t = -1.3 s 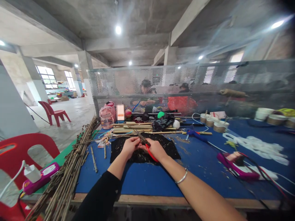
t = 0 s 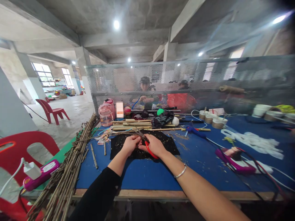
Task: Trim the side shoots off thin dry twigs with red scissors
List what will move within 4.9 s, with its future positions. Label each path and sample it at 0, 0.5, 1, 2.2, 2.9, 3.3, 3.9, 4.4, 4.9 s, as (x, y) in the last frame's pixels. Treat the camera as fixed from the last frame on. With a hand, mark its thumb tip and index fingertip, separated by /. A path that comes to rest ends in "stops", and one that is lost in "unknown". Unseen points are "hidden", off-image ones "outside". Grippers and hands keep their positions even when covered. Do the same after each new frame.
thin dry twig: (141, 139) (140, 140) (139, 138) (140, 139) (140, 140) (139, 139) (140, 138) (134, 134) (142, 138)
left hand: (127, 136)/(126, 138) (126, 137)/(124, 140) (125, 135)/(124, 136) (126, 136)/(125, 140) (126, 136)/(125, 141) (125, 134)/(124, 137) (125, 134)/(124, 135) (120, 132)/(118, 131) (129, 137)/(128, 137)
right hand: (124, 146)/(127, 137) (126, 146)/(128, 140) (125, 144)/(129, 135) (124, 146)/(129, 139) (124, 146)/(127, 138) (125, 145)/(128, 139) (124, 144)/(127, 138) (126, 140)/(129, 133) (128, 135)/(130, 132)

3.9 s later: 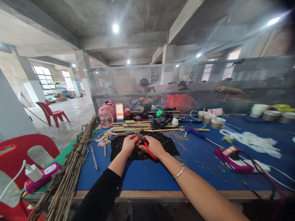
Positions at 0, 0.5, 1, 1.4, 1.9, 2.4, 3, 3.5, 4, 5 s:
thin dry twig: (139, 139) (134, 134) (141, 138) (139, 136) stops
left hand: (124, 135)/(124, 136) (120, 133)/(118, 132) (128, 138)/(127, 138) (124, 134)/(123, 134) stops
right hand: (124, 145)/(127, 139) (126, 141)/(128, 134) (127, 136)/(129, 133) (126, 140)/(128, 133) (123, 145)/(126, 134) (125, 144)/(126, 138) (123, 146)/(126, 137) (124, 143)/(126, 139) stops

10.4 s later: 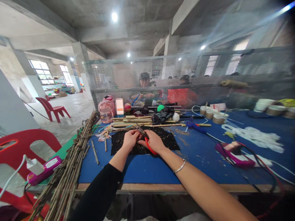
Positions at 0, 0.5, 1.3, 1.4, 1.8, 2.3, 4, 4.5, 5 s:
red-handled scissors: (146, 139) (146, 139) (145, 139) (146, 139) (146, 139) (147, 139) (171, 125) stops
left hand: (125, 130)/(126, 131) (124, 129)/(125, 132) (124, 130)/(125, 131) (124, 131)/(125, 131) (123, 130)/(124, 132) (121, 131)/(122, 133) (142, 140)/(143, 133) (148, 143)/(146, 138) (113, 128)/(115, 129)
right hand: (124, 140)/(127, 132) (124, 139)/(126, 134) (123, 141)/(126, 131) (123, 141)/(126, 131) (124, 140)/(126, 134) (125, 140)/(128, 138) (155, 120)/(153, 125) unknown

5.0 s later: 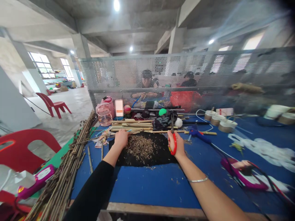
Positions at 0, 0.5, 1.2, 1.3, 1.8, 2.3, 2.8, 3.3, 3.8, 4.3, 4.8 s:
red-handled scissors: (173, 136) (173, 136) (170, 136) (170, 136) (164, 138) (162, 138) (160, 135) (154, 144) (154, 143) (153, 143) (150, 148)
thin dry twig: hidden hidden (124, 121) (122, 121) (139, 146) (154, 152) (163, 154) (150, 144) (148, 146) (146, 143) (144, 144)
left hand: (111, 134)/(113, 135) (111, 131)/(112, 131) (109, 121)/(109, 120) (107, 119)/(107, 119) (126, 130)/(124, 132) (133, 136)/(131, 139) (124, 135)/(123, 137) (127, 137)/(125, 141) (133, 147)/(135, 147) (130, 142)/(131, 143) (128, 141)/(130, 139)
right hand: (153, 130)/(152, 134) (152, 131)/(150, 132) (149, 131)/(148, 132) (149, 131)/(148, 131) (140, 134)/(142, 131) (140, 134)/(140, 131) (141, 133)/(143, 130) (132, 143)/(133, 135) (132, 143)/(133, 134) (132, 142)/(133, 135) (127, 151)/(129, 138)

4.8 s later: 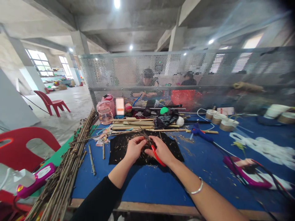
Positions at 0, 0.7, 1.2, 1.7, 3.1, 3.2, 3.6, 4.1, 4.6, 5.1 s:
left hand: (131, 140)/(132, 138) (130, 139)/(130, 138) (131, 140)/(131, 141) (130, 140)/(130, 138) (128, 138)/(128, 137) (128, 138)/(127, 138) (130, 139)/(129, 140) (130, 140)/(128, 141) (127, 138)/(123, 137) (128, 139)/(121, 138)
right hand: (130, 149)/(132, 136) (131, 149)/(131, 141) (131, 150)/(131, 143) (131, 150)/(133, 140) (132, 149)/(134, 142) (132, 151)/(134, 140) (131, 150)/(132, 144) (132, 150)/(136, 150) (131, 153)/(134, 142) (132, 151)/(134, 148)

